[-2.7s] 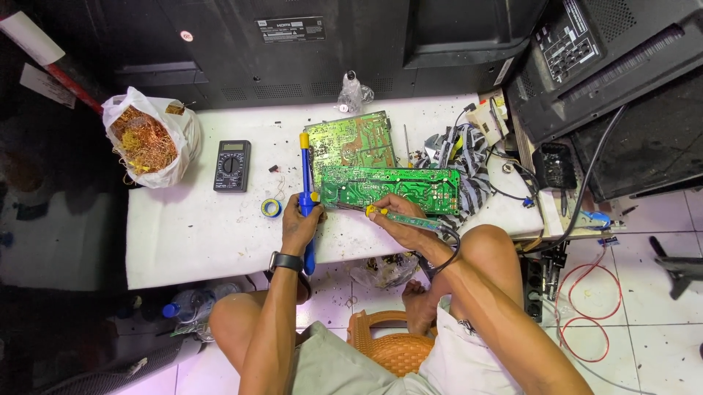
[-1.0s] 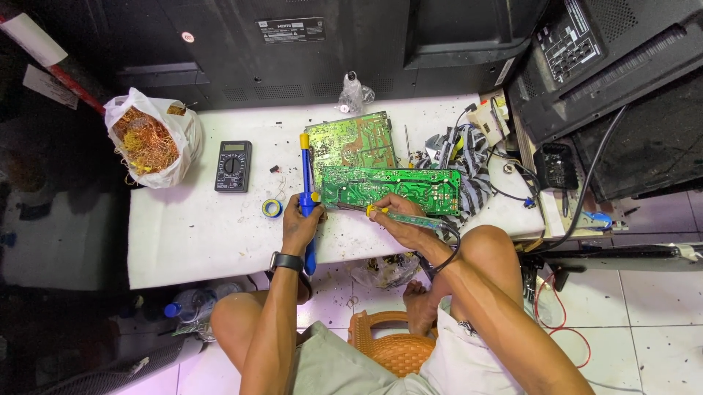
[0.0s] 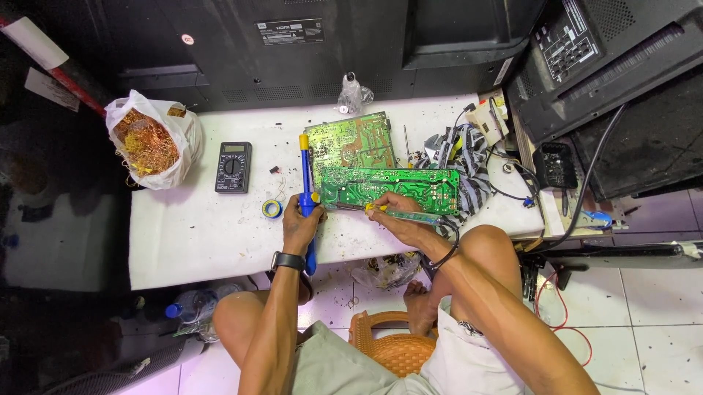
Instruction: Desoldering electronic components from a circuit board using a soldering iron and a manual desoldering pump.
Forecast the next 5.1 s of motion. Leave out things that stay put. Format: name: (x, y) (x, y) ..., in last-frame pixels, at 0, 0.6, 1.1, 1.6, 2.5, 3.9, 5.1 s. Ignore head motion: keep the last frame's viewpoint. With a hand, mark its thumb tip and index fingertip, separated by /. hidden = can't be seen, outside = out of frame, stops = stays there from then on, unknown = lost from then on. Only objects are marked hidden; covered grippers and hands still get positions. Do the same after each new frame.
blue and yellow desoldering pump: (308, 202) (306, 202) (305, 202) (306, 202) (262, 191) stops
left hand: (319, 209)/(311, 201) (319, 208)/(310, 199) (320, 208)/(310, 199) (320, 209)/(311, 201) (268, 185)/(266, 175) (274, 200)/(260, 179) (268, 200)/(257, 182)

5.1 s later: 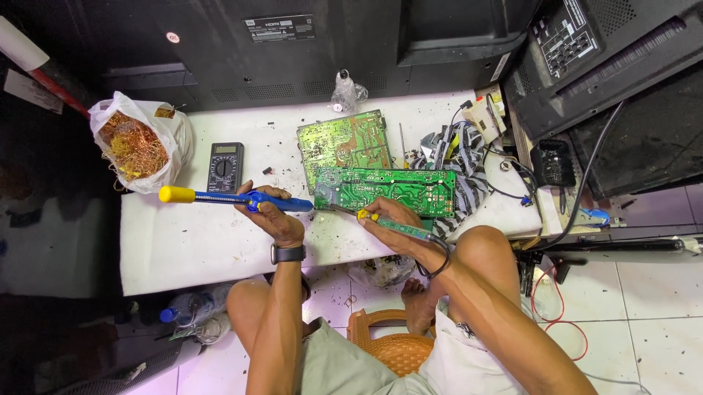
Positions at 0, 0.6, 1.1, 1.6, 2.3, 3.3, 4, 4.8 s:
blue and yellow desoldering pump: (253, 200) (252, 203) (256, 199) (264, 193) (244, 211) (303, 199) (305, 203) (299, 206)
soldering iron with teal handle: (386, 222) (384, 221) (385, 222) (385, 222) (396, 219) (423, 195) (400, 215) (376, 246)
left hand: (261, 204)/(249, 185) (261, 208)/(248, 188) (265, 205)/(251, 184) (273, 199)/(259, 178) (253, 217)/(238, 196) (326, 211)/(317, 197) (325, 211)/(315, 202) (314, 214)/(308, 203)
right hand: (363, 222)/(367, 211) (360, 219)/(364, 208) (361, 222)/(365, 209) (360, 223)/(364, 209) (371, 217)/(377, 208) (412, 185)/(410, 181) (375, 212)/(380, 200) (364, 246)/(367, 232)

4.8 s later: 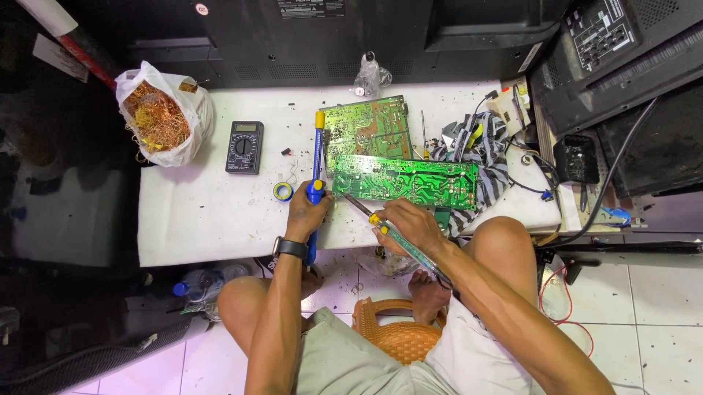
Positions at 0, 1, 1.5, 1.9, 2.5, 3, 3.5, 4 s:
soldering iron with teal handle: (391, 233) (398, 229) (412, 207) (428, 197) (431, 189) (427, 163) stops
right hand: (379, 232)/(382, 219) (381, 225)/(383, 213) (388, 202)/(393, 194) (404, 193)/(406, 188) (406, 187)/(404, 188) (404, 172)/(408, 175) (404, 173)/(405, 171) (404, 165)/(409, 167)

